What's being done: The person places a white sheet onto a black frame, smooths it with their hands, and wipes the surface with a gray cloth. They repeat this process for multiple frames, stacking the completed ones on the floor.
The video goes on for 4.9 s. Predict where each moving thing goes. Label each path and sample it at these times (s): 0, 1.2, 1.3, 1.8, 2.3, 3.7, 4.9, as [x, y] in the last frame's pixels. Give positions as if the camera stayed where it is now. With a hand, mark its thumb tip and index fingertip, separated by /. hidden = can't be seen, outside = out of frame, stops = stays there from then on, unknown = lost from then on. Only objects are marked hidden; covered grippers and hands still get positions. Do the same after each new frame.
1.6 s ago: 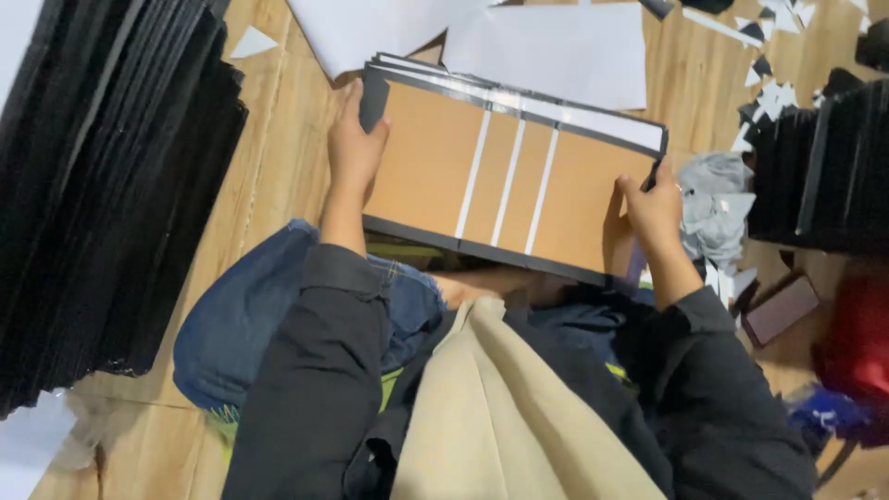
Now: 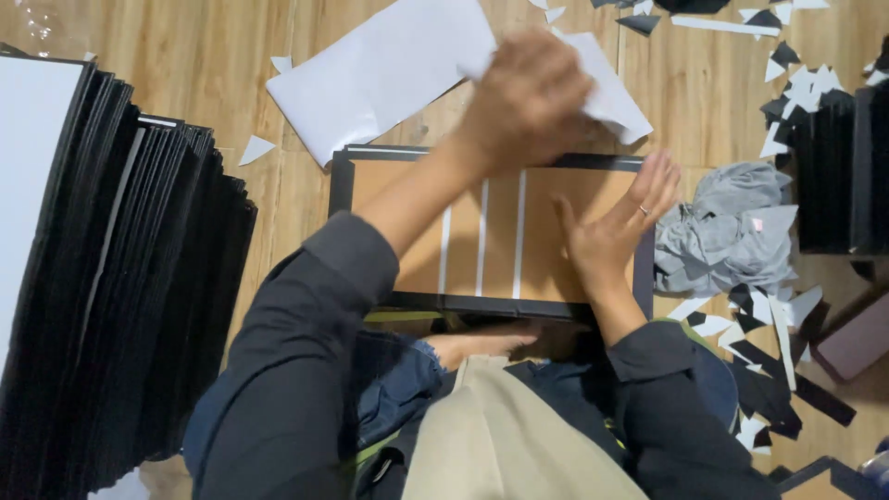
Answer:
black-edged cardboard frame: [493, 233] [468, 230] stops
white sheet: [583, 81] [517, 204] [512, 224] [506, 230] [504, 230] [475, 229] [475, 228]
left hand: [579, 107]/[578, 94] [253, 170]/[240, 171] [286, 191]/[277, 180] [337, 193]/[339, 173] [335, 188]/[339, 169] [331, 198]/[337, 170] [360, 212]/[344, 176]
right hand: [561, 186]/[657, 163] [771, 196]/[782, 203] [706, 205]/[719, 200] [657, 213]/[676, 190] [649, 220]/[641, 197] [634, 205]/[627, 188] [588, 212]/[605, 171]

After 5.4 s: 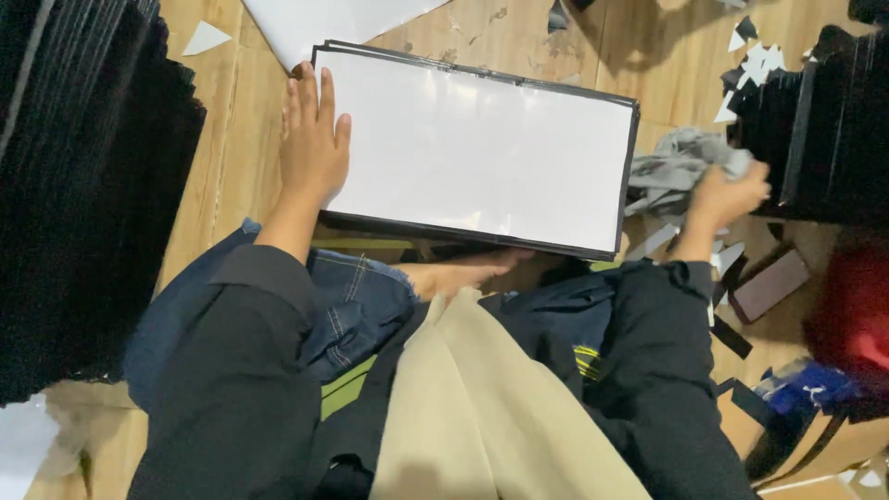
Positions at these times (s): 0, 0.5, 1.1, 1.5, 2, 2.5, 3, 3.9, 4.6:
gray cloth: [683, 169] [629, 133] [471, 208] [432, 190] [606, 81] [506, 207] [546, 128] [586, 201] [584, 158]
right hand: [724, 174]/[742, 163] [692, 117]/[721, 46] [441, 218]/[448, 179] [393, 185]/[400, 164] [693, 15]/[705, 19] [477, 251]/[493, 209] [519, 177]/[539, 129] [572, 236]/[598, 193] [564, 214]/[579, 173]

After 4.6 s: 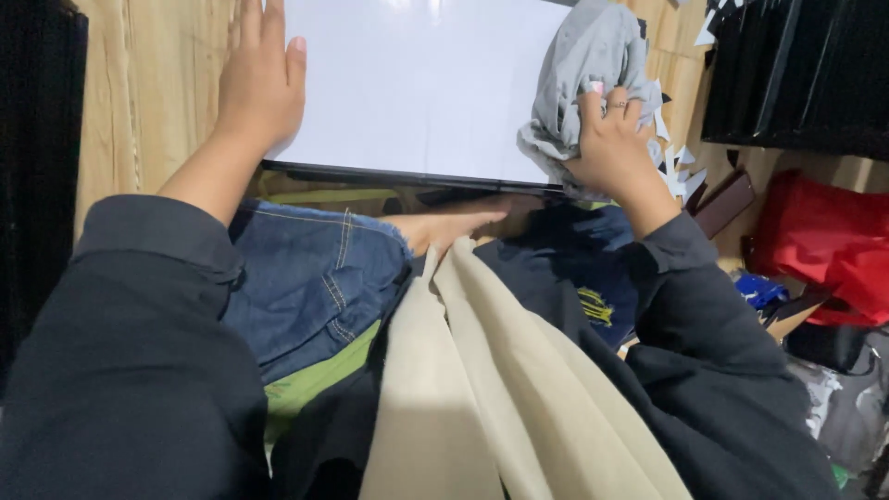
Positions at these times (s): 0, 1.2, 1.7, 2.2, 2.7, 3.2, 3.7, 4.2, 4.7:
gray cloth: [590, 90] [379, 140] [342, 48] [483, 47] [675, 118] [683, 123] stops
black-edged cardboard frame: hidden hidden hidden hidden hidden outside outside [430, 82] [458, 77]
left hand: [297, 37]/outside [220, 14]/outside [211, 14]/outside [307, 58]/outside [324, 53]/outside [333, 56]/outside [299, 22]/outside outside [301, 90]/[241, 16]
right hand: [568, 154]/[587, 107] [365, 185]/[312, 108] [310, 69]/outside [490, 37]/outside [697, 97]/[764, 61] outside outside [586, 133]/[633, 90] [589, 85]/[626, 32]

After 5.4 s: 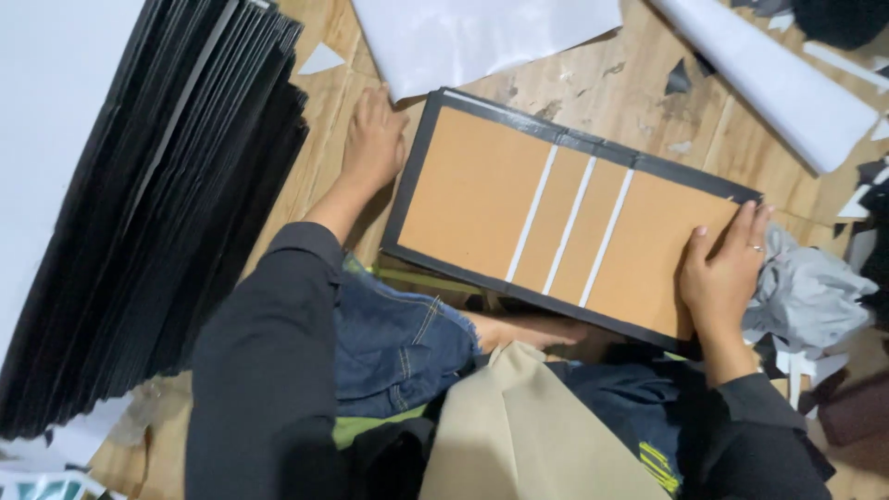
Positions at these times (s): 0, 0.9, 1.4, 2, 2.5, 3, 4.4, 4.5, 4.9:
white sheet: [472, 31] [472, 31] [519, 22] [592, 221] [631, 220] [645, 163] [591, 232] [590, 232] [582, 232]
left hand: [396, 137]/[405, 121] [404, 106]/[407, 88] outside [839, 387]/outside [681, 455]/outside unknown
right hand: [705, 230]/[753, 204] [699, 233]/[749, 207] [707, 237]/[750, 213] [739, 186]/[851, 177] [753, 216]/[780, 208] outside [747, 254]/[748, 231] stops

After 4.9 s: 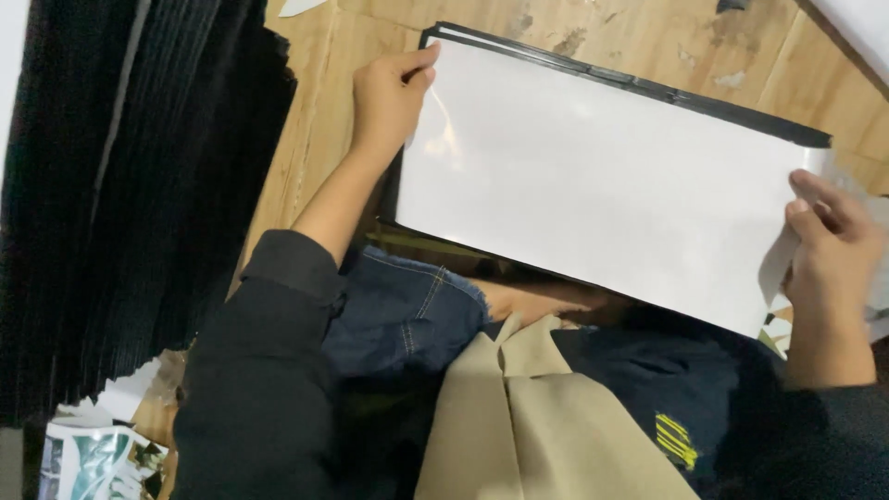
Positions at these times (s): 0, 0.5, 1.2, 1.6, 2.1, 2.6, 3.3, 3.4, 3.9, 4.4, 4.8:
gray cloth: [861, 222] [861, 222] [861, 222] [861, 222] [861, 222] outside [686, 117] [653, 121] [600, 76] [764, 113] [577, 143]
white sheet: [603, 185] [585, 178] [583, 174] [586, 179] [579, 167] stops
left hand: [428, 73]/[434, 48] [430, 68]/[436, 47] [425, 70]/[432, 50] [578, 129]/[579, 73] [437, 101]/[433, 46] [435, 104]/[425, 49] [442, 110]/[425, 53] [443, 107]/[426, 49] [442, 110]/[427, 52] [436, 103]/[424, 46] [435, 103]/[427, 50]
right hand: [793, 202]/[799, 177] [800, 198]/[808, 165] [797, 186]/[809, 161] [572, 153]/[604, 100] [809, 206]/[882, 196] outside [600, 78]/[624, 65] [574, 177]/[579, 173] [548, 78]/[541, 62] [856, 4]/outside [488, 168]/[506, 100]

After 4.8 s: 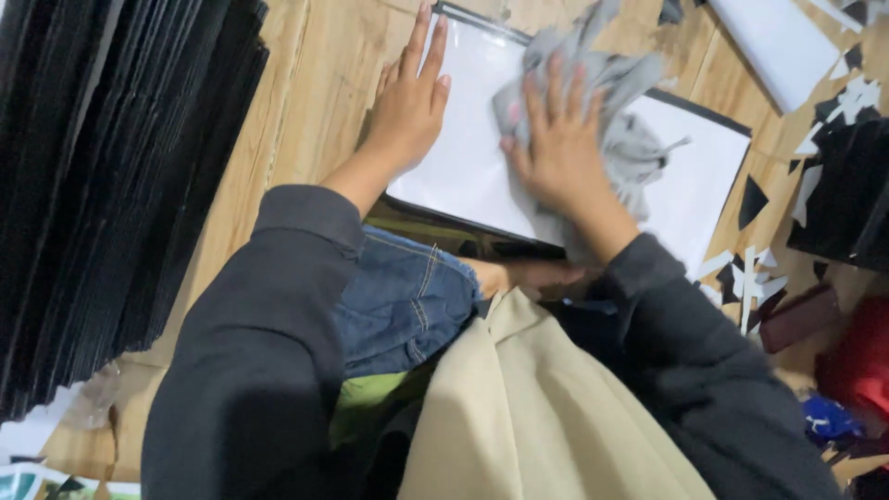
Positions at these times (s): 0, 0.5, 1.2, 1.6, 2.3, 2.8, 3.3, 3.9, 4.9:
gray cloth: [590, 122] [519, 207] [497, 133] [573, 139] [601, 184] [640, 117] [631, 184] [638, 217] [580, 114]
left hand: [448, 78]/[447, 23] [429, 65]/[437, 20] [422, 70]/[431, 28] [454, 78]/[442, 36] [489, 114]/[489, 83] [502, 180]/[534, 128] [493, 125]/[502, 65] [494, 126]/[503, 67] [457, 67]/[423, 31]
right hand: [501, 145]/[525, 79] [568, 188]/[562, 163] [463, 172]/[452, 144] [518, 167]/[521, 153] [606, 189]/[595, 144] [564, 117]/[568, 97] [567, 200]/[567, 178] [583, 228]/[585, 217] [499, 139]/[507, 128]

